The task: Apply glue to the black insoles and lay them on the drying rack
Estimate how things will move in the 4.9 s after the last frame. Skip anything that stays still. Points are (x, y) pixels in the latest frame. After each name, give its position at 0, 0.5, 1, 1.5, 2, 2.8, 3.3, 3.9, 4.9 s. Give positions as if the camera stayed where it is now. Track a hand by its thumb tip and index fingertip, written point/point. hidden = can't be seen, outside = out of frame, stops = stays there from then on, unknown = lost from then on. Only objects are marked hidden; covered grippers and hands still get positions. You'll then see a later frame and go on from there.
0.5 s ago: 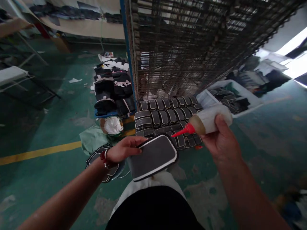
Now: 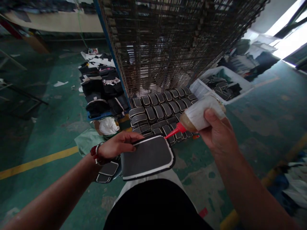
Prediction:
glue bottle with red nozzle: (201, 114) (199, 115) (197, 118) (197, 117) (199, 113) (188, 122) (181, 131) (181, 131) (188, 137)
black insole with white edge: (147, 157) (147, 157) (144, 150) (143, 142) (145, 139) (145, 140) (142, 138) (136, 133) (145, 132)
left hand: (138, 151)/(148, 144) (138, 152)/(147, 146) (134, 145)/(143, 135) (133, 138)/(139, 130) (137, 135)/(139, 127) (140, 131)/(141, 124) (137, 129)/(138, 123) (127, 128)/(131, 120) (133, 136)/(132, 128)
right hand: (206, 109)/(203, 107) (203, 111)/(201, 110) (202, 113)/(201, 113) (202, 110)/(198, 112) (203, 107)/(200, 109) (192, 118)/(191, 117) (184, 130)/(182, 123) (186, 131)/(184, 123) (192, 137)/(192, 129)

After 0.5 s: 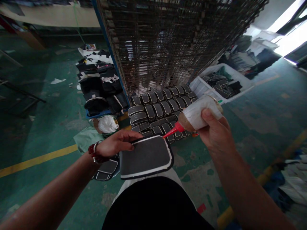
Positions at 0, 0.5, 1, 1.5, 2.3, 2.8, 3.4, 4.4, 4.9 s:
glue bottle with red nozzle: (199, 114) (197, 117) (196, 116) (199, 111) (187, 121) (180, 130) (181, 130) (187, 136) (194, 131)
black insole with white edge: (145, 157) (142, 149) (142, 141) (144, 138) (144, 139) (140, 137) (135, 132) (144, 131) (144, 132)
left hand: (136, 151)/(145, 145) (132, 144)/(141, 135) (132, 137)/(138, 129) (135, 134)/(138, 126) (138, 130)/(139, 123) (136, 127)/(137, 122) (125, 126)/(130, 118) (131, 134)/(131, 126) (132, 135)/(132, 128)
right hand: (203, 109)/(201, 108) (202, 111)/(201, 112) (202, 109)/(198, 110) (204, 105)/(201, 107) (192, 116)/(191, 116) (184, 130)/(182, 122) (185, 130)/(183, 122) (191, 136)/(191, 128) (198, 131)/(199, 123)

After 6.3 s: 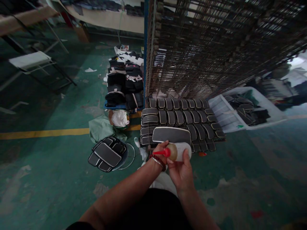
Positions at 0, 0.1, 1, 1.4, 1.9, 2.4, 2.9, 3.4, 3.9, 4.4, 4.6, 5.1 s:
glue bottle with red nozzle: (177, 151) (178, 151) (172, 156) (208, 141) (224, 134) (222, 135) (222, 137) (218, 140) (220, 142) (212, 147) (210, 149) (209, 158)
black insole with white edge: (172, 135) (171, 135) (156, 146) (161, 140) (162, 143) (162, 141) (163, 142) (161, 145) (161, 147) (160, 149) (160, 149) (158, 146)
left hand: (170, 142)/(172, 142) (171, 141)/(172, 143) (157, 141)/(158, 139) (155, 142)/(161, 138) (154, 145)/(160, 142) (154, 144)/(160, 141) (157, 143)/(163, 138) (159, 142)/(165, 137) (160, 143)/(167, 136) (160, 141)/(166, 136) (160, 140)/(166, 135) (159, 137)/(163, 134)
right hand: (184, 148)/(180, 146) (185, 147)/(180, 146) (176, 148)/(171, 148) (215, 137)/(207, 134) (231, 131)/(228, 129) (229, 132)/(225, 130) (231, 134)/(226, 132) (225, 138)/(223, 136) (227, 139)/(225, 137) (220, 146)/(218, 141) (217, 148)/(216, 142) (213, 161)/(217, 149)

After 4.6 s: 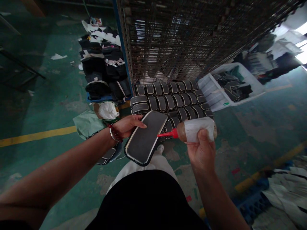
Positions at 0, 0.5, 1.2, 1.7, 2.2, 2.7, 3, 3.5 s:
glue bottle with red nozzle: (196, 130) (194, 139) (182, 139) (188, 116) (193, 116) (195, 122) (202, 126) (195, 132)
black insole with white edge: (147, 137) (145, 135) (144, 125) (155, 135) (154, 134) (140, 123) (141, 120) (142, 117)
left hand: (146, 129)/(153, 122) (145, 125)/(149, 121) (140, 119)/(144, 115) (151, 134)/(156, 125) (149, 131)/(155, 122) (136, 126)/(135, 120) unknown
right hand: (202, 129)/(201, 123) (198, 142)/(202, 129) (188, 139)/(189, 130) (190, 115)/(194, 111) (195, 119)/(200, 110) (200, 118)/(194, 119) (205, 122)/(203, 124) (195, 130)/(193, 131)

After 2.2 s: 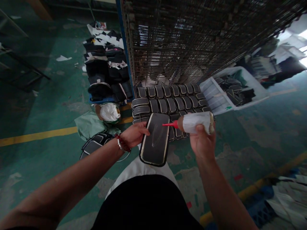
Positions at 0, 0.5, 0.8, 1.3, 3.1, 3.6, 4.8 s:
glue bottle with red nozzle: (196, 123) (197, 127) (204, 131) (196, 136) hidden (194, 132) (220, 146)
black insole with white edge: (155, 139) (141, 126) (142, 123) (143, 120) stops
left hand: (150, 136)/(156, 127) (137, 129)/(136, 123) unknown
right hand: (197, 126)/(203, 117) (202, 123)/(196, 124) (207, 127)/(205, 129) (197, 135)/(195, 136) unknown

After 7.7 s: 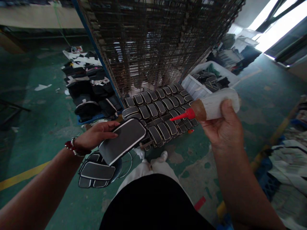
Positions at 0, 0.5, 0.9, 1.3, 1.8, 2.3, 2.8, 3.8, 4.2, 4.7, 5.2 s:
glue bottle with red nozzle: (215, 105) (198, 111) (195, 112) (193, 113) (194, 117) (202, 112) (200, 116) (183, 131) (181, 137) (188, 130) (183, 128)
black insole with white edge: (123, 141) (139, 151) (141, 154) (140, 152) (139, 147) (143, 141) (145, 143) (140, 143) (138, 139) (137, 133) (139, 129)
left hand: (120, 136)/(123, 131) (135, 145)/(141, 140) (134, 149)/(142, 143) (133, 147)/(141, 141) (130, 143)/(138, 136) (137, 137)/(138, 130) (141, 135)/(141, 127) (137, 130)/(139, 125) (133, 126)/(139, 119) (127, 128)/(131, 121) (126, 129)/(128, 124)
right hand: (227, 98)/(219, 96) (206, 105)/(200, 104) (201, 107)/(199, 108) (197, 107)/(196, 107) (200, 111)/(195, 111) (211, 106)/(203, 107) (207, 111)/(202, 109) (187, 132)/(185, 121) (183, 140)/(184, 125) (191, 131)/(193, 119) (185, 129)/(188, 118)

